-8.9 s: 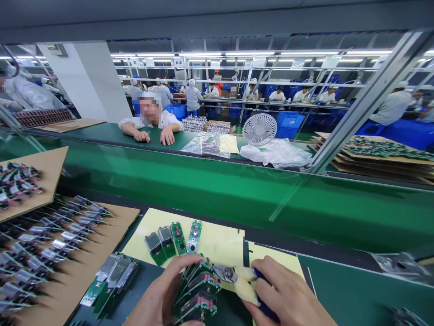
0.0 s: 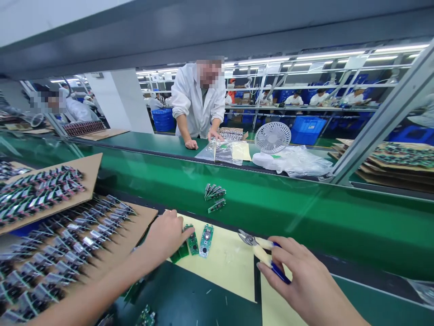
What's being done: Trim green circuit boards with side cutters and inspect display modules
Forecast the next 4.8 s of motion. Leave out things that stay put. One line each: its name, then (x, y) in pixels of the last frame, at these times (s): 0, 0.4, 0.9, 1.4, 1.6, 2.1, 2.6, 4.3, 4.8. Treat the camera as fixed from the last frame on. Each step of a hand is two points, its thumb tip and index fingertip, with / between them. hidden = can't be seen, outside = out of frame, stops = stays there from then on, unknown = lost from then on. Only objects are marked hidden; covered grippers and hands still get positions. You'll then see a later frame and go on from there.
side cutters with cream and blue handles: (262, 251) (279, 255) (276, 267) (272, 271) (270, 271) (259, 275) (256, 273) (254, 266) (259, 282)
green circuit board with display module: (191, 239) (195, 226) (222, 246) (221, 245) (222, 249) (215, 265) (212, 265) (201, 271) hidden
green circuit board with display module: (206, 240) (206, 240) (206, 240) (229, 249) (230, 254) (229, 272) (225, 268) (212, 269) (202, 281)
left hand: (193, 223)/(184, 225) (196, 232)/(189, 232) (217, 243)/(209, 232) (221, 246)/(216, 240) (223, 249)/(220, 244) (234, 269)/(229, 262) (228, 271)/(223, 256) (209, 277)/(205, 263) unknown
right hand: (264, 260)/(269, 266) (281, 266)/(275, 264) (280, 280)/(279, 279) (277, 281)/(277, 281) (275, 283)/(275, 284) (267, 286)/(268, 293) (263, 282)/(263, 285) (262, 276)/(263, 281) (262, 292)/(262, 295)

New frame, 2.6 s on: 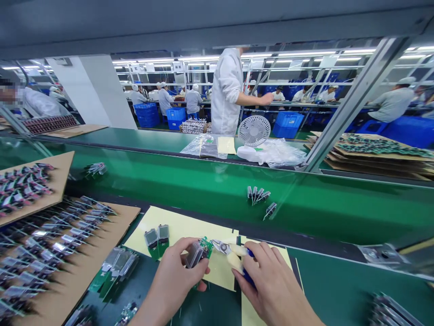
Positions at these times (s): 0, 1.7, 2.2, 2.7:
side cutters with cream and blue handles: (235, 256) (234, 250) (239, 264) (238, 265)
green circuit board with display module: (195, 254) (184, 261) hidden hidden
green circuit board with display module: (203, 254) (192, 257) (181, 269) (165, 286)
left hand: (209, 257)/(205, 245) (192, 266)/(188, 254) unknown
right hand: (241, 264)/(242, 266) (240, 258)/(242, 263) (241, 273)/(242, 276) (241, 273)/(245, 282)

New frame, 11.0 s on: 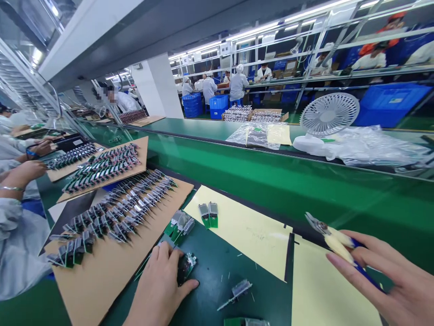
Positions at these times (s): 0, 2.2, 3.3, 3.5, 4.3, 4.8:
side cutters with cream and blue handles: hidden (282, 291) (310, 274) (312, 275) (315, 270) (302, 263)
green circuit board with display module: (245, 322) hidden hidden hidden (248, 298) (248, 298)
green circuit board with display module: (205, 215) (205, 215) (205, 215) (205, 215) (209, 210) (227, 227)
green circuit board with display module: (214, 215) (214, 215) (214, 215) (214, 215) (216, 209) (234, 230)

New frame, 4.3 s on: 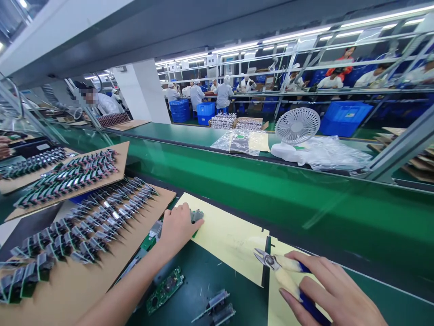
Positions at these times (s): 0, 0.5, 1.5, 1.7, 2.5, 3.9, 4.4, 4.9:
side cutters with cream and blue handles: (286, 272) (275, 267) (263, 268) (262, 268) (259, 272) (251, 249) (251, 258) (257, 252)
green circuit board with display module: (191, 218) (209, 235) (228, 255) (229, 254) (223, 256) (213, 238) (208, 242) (204, 242)
green circuit board with display module: (198, 217) (214, 238) (208, 232) (208, 232) (208, 232) (222, 239) (217, 246) (213, 243)
left hand: (200, 215)/(191, 211) (211, 234)/(213, 231) (244, 254)/(235, 263) (248, 254)/(236, 264) (241, 269)/(231, 268) (225, 244)/(217, 239) (225, 256)/(219, 247) (217, 251)/(212, 244)
right hand: (288, 293)/(293, 287) (279, 277)/(286, 287) (269, 276)/(269, 283) (268, 277)/(269, 283) (256, 275)/(276, 305) (254, 256)/(254, 258) (252, 264)/(266, 285) (259, 262)/(269, 272)

